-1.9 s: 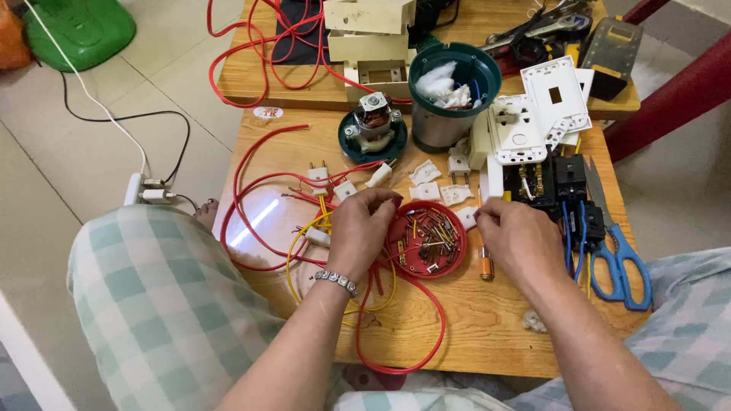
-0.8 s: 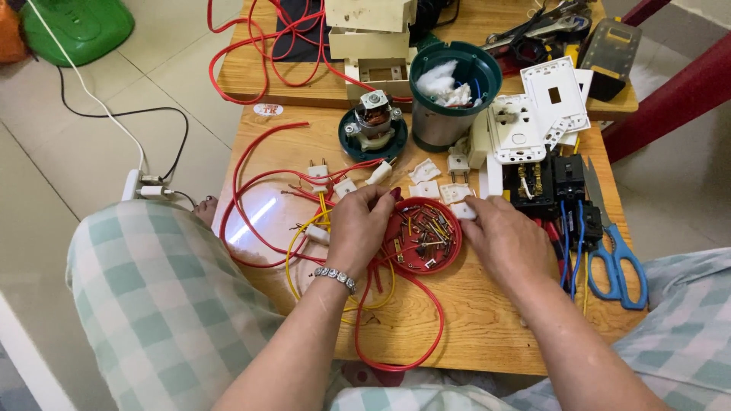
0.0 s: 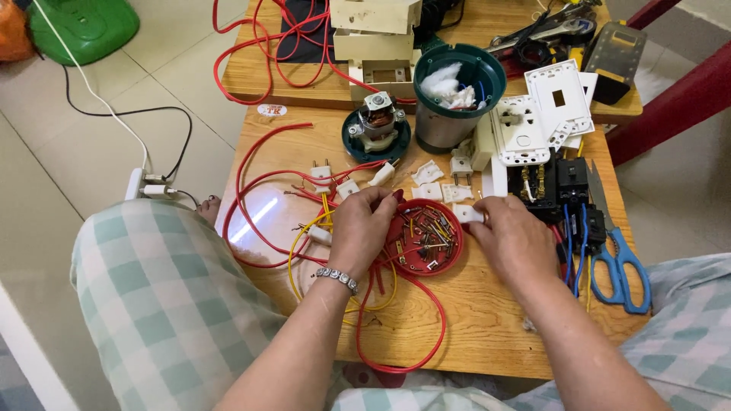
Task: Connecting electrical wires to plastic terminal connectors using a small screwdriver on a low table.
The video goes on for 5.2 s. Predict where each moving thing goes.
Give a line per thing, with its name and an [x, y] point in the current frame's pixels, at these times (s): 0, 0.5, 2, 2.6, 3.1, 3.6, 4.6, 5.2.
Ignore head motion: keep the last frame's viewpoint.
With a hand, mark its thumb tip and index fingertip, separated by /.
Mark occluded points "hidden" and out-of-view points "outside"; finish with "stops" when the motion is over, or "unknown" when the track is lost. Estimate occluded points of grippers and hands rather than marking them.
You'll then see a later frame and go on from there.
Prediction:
white plug shell half: [427, 192] [427, 192] [426, 194] [420, 197] [420, 197] [403, 188] [364, 176] [341, 168]
red twin wire with brass pins: [427, 291] [427, 291] [427, 291] [427, 291] [427, 291] [427, 291] [427, 291] [367, 292]
left hand: [393, 202]/[400, 202] [391, 203]/[397, 202] [400, 215]/[408, 208] [404, 209]/[405, 195] [408, 211]/[406, 196] [406, 205]/[404, 190] [364, 181]/[362, 175] [340, 177]/[348, 169]
right hand: [474, 226]/[477, 208] [478, 229]/[482, 220] [458, 198]/[446, 182] [436, 204]/[438, 197] [434, 203]/[432, 178] [441, 193]/[433, 192] [408, 284]/[396, 252] [359, 279]/[362, 246]

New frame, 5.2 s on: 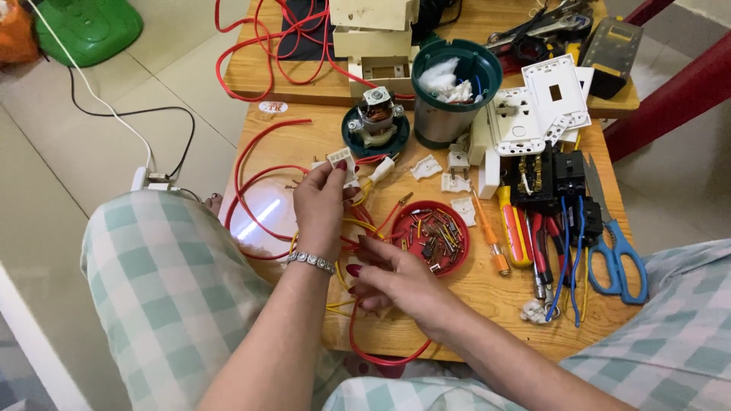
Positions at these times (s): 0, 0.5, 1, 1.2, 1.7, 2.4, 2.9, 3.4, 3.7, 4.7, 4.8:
white plug shell half: [342, 163] [389, 173] [402, 192] [402, 194] [396, 181] [411, 176] [412, 180] [408, 185] [417, 189] [424, 191] [424, 191]
red twin wire with brass pins: [365, 280] [397, 255] [399, 250] [399, 250] [398, 256] [406, 270] [411, 277] stops
left hand: [340, 172]/[348, 164] [389, 177]/[389, 178] [402, 195]/[399, 194] [400, 196]/[392, 187] [387, 184]/[386, 174] [403, 196]/[400, 167] [400, 180]/[403, 169] [392, 177]/[399, 179] [402, 181]/[405, 181] [416, 192]/[415, 183] [416, 193]/[415, 182]
right hand: [359, 272]/[362, 240] [415, 221]/[426, 214] [451, 202]/[460, 192] [449, 199]/[454, 196] [438, 200]/[432, 202] [433, 212]/[423, 217] [433, 210]/[423, 218] [426, 217]/[420, 220] [426, 215]/[425, 211] [426, 207]/[420, 212] [425, 207]/[422, 214]

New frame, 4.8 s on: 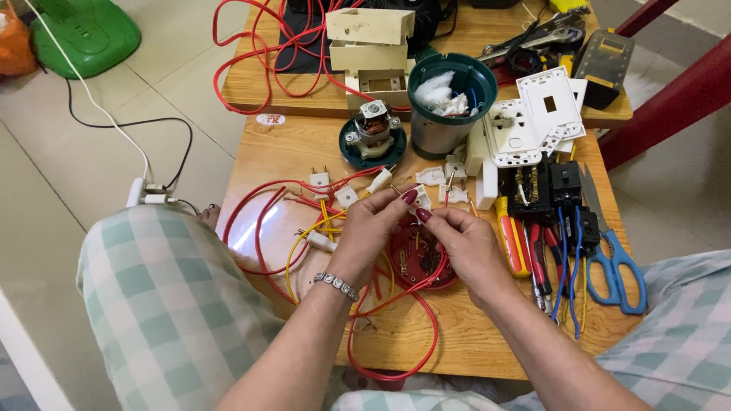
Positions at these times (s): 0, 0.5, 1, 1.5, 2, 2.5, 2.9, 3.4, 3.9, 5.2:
white plug shell half: [420, 199] [408, 195] [401, 195] [398, 202] [397, 197] [406, 195] [399, 194] [405, 200] [429, 227] [459, 270]
red twin wire with brass pins: [412, 290] [410, 289] [407, 285] [407, 286] [407, 284] [407, 283] [396, 271] [390, 249] [385, 264] [414, 292]
left hand: [412, 200]/[412, 189] [401, 189]/[396, 183] [393, 185]/[389, 184] [389, 185]/[387, 184] [388, 192]/[385, 182] [397, 190]/[396, 177] [392, 190]/[390, 179] [399, 193]/[400, 184] [421, 217]/[426, 204] [452, 267]/[459, 252]
right hand: [422, 215]/[420, 221] [417, 228]/[418, 225] [417, 225]/[411, 221] [431, 221]/[455, 178] [422, 236]/[422, 202] [425, 234]/[432, 216] [439, 222]/[436, 206] [443, 197]/[444, 188] [472, 188]/[466, 176] [453, 197]/[463, 196]

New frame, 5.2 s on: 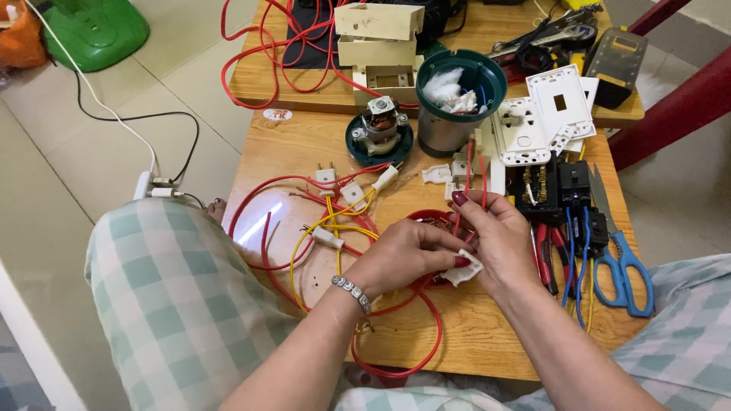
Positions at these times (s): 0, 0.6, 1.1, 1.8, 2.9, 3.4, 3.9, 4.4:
white plug shell half: [463, 268] [400, 184] [400, 176] [403, 176] [428, 193] [427, 187] stops
red twin wire with brass pins: [417, 290] [431, 299] [433, 298] stops
left hand: [456, 266]/[463, 251] [392, 183]/[388, 173] [391, 187]/[385, 165] [384, 174]/[388, 165] [419, 193]/[415, 175] [417, 187]/[415, 177] [413, 196]/[412, 182] [413, 193]/[411, 184]
right hand: [457, 196]/[468, 195] [431, 214]/[426, 212] [426, 217]/[423, 217] [427, 218]/[423, 221] [431, 210]/[433, 198] [433, 205]/[437, 192] [434, 207]/[437, 194] [436, 203]/[433, 200]

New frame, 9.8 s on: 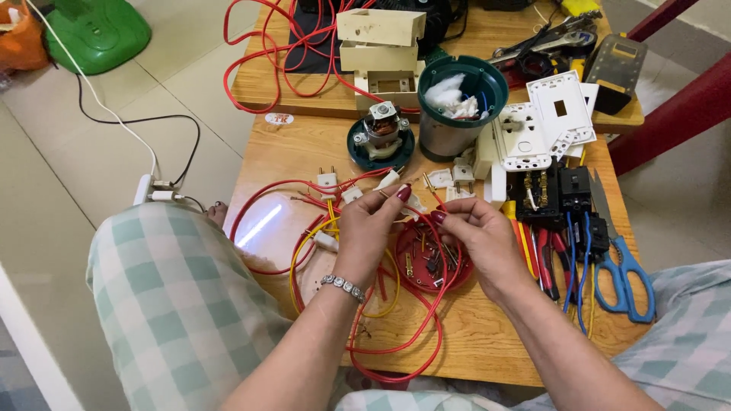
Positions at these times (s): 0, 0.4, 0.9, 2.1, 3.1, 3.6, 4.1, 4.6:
right hand: [439, 220]/[443, 207] [431, 216]/[432, 213] [431, 218]/[432, 216] [430, 217]/[437, 211] [432, 216]/[424, 215] [429, 218]/[425, 213] [423, 226]/[422, 211] [426, 223]/[421, 217]

